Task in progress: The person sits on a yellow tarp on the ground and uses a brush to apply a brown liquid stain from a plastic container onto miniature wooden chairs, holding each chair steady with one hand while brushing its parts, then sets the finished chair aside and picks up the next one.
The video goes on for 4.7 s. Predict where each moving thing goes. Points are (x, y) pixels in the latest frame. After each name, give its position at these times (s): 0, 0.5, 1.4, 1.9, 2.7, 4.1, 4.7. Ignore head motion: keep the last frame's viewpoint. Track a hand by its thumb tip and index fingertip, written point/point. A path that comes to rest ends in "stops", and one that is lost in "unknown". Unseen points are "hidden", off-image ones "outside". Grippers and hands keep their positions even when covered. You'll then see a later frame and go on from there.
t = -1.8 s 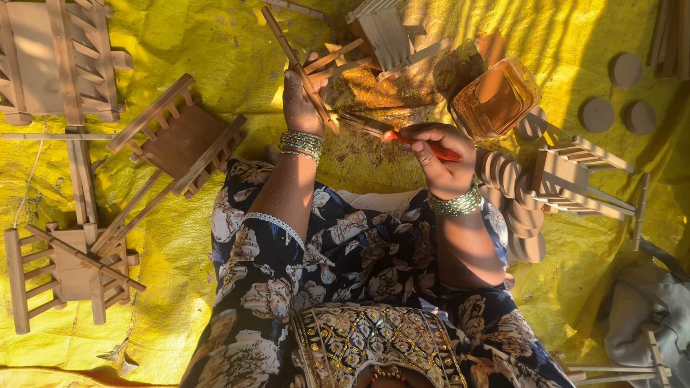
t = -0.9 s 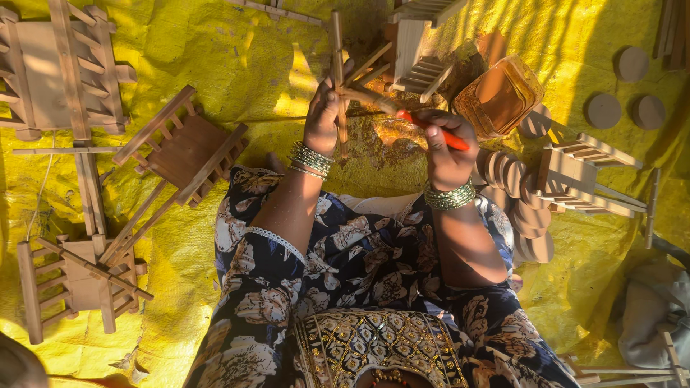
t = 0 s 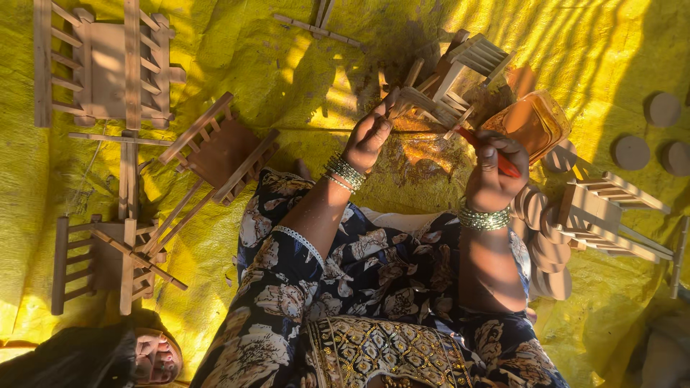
left hand: (389, 121)/(395, 95) (367, 88)/(374, 74) (380, 94)/(387, 67) (336, 63)/(347, 51) (367, 73)/(368, 69) (358, 71)/(346, 73) (326, 73)/(311, 72)
right hand: (488, 146)/(493, 143) (419, 142)/(420, 136) (462, 116)/(459, 107) (453, 107)/(450, 102) (519, 97)/(510, 97) (594, 129)/(583, 131) (469, 166)/(461, 161)

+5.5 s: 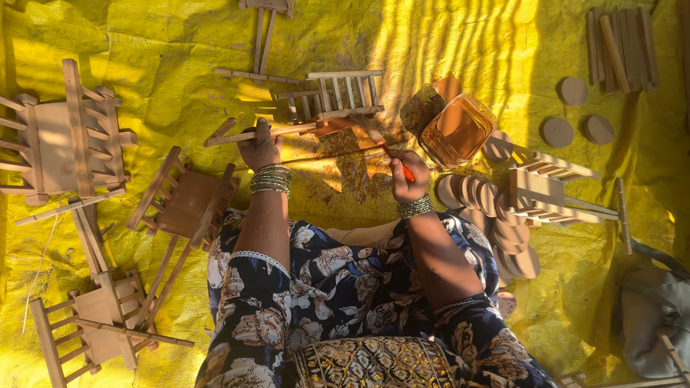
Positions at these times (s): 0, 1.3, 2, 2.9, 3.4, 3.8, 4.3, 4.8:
left hand: (261, 116)/(255, 124) (279, 108)/(271, 111) (283, 111)/(271, 111) (265, 111)/(263, 121) stops
right hand: (399, 159)/(395, 155) (420, 102)/(418, 109) (445, 102)/(439, 108) (417, 117)/(409, 118) (423, 114)/(418, 111) (411, 118)/(407, 115) (416, 113)/(412, 111) (422, 113)/(418, 111)

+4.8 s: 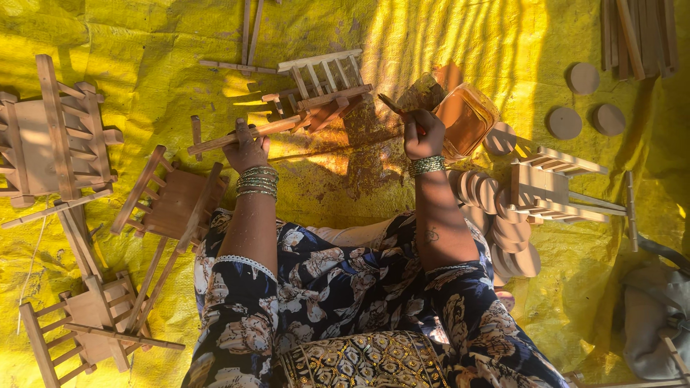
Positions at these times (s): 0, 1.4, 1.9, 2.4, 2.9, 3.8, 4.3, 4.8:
left hand: (238, 117)/(236, 127) (211, 130)/(228, 137) (221, 109)/(241, 118) (242, 106)/(232, 99) (250, 112)/(228, 99) (226, 114)/(215, 105) (236, 119)/(224, 103) (226, 119)/(214, 109)
right hand: (409, 117)/(405, 115) (388, 135)/(384, 132) (393, 117)/(387, 114) (354, 135)/(353, 123) (336, 165)/(333, 160) (377, 145)/(373, 139) (368, 157)/(361, 150) (372, 155)/(368, 146)

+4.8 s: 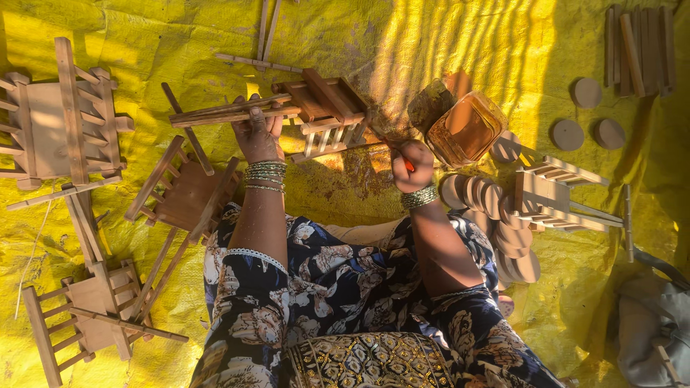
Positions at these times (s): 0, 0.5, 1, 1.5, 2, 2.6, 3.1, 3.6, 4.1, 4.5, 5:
left hand: (255, 109)/(242, 99) (251, 109)/(238, 105) (249, 107)/(237, 105) (257, 109)/(241, 107) (274, 108)/(259, 104) (263, 106)/(256, 107) (279, 104)/(266, 100) (273, 104)/(266, 99) (282, 108)/(270, 102) (279, 117)/(260, 111) (270, 114)/(255, 113)
right hand: (397, 152)/(393, 144) (383, 141)/(381, 134) (393, 133)/(391, 124) (383, 141)/(380, 131) (364, 162)/(359, 152) (363, 154)/(363, 142) (389, 130)/(388, 120) (389, 133)/(389, 122) (399, 132)/(397, 121) (422, 137)/(417, 130) (387, 155)/(379, 146)

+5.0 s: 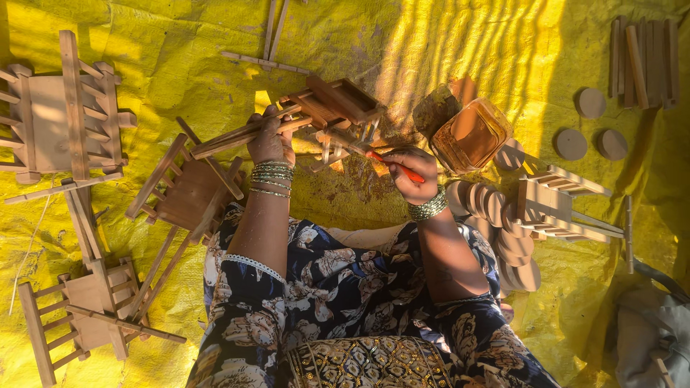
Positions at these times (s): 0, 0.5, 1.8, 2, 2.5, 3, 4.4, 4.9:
right hand: (395, 165)/(387, 155) (403, 152)/(401, 143) (402, 151)/(399, 143) (407, 144)/(404, 135) (403, 150)/(400, 141) (413, 148)/(411, 140) (412, 152)/(409, 145) (404, 153)/(401, 144)

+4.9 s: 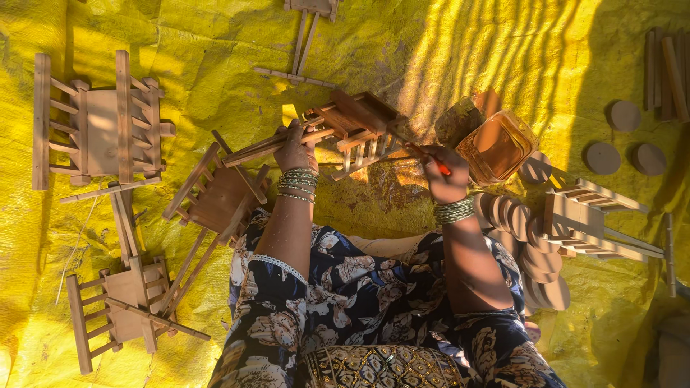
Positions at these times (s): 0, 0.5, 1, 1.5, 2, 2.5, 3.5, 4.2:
left hand: (299, 125)/(287, 126) (327, 128)/(310, 119) (343, 139)/(330, 124) (344, 138)/(331, 124) (345, 136)/(330, 121) (346, 135)/(331, 122) (348, 138)/(334, 122) (352, 131)/(336, 117)
right hand: (429, 159)/(426, 150) (442, 151)/(441, 144) (436, 166)/(428, 161) (440, 166)/(433, 161) (437, 166)/(433, 160) (438, 166)/(433, 160) (436, 172)/(432, 167) (422, 175)/(418, 166)

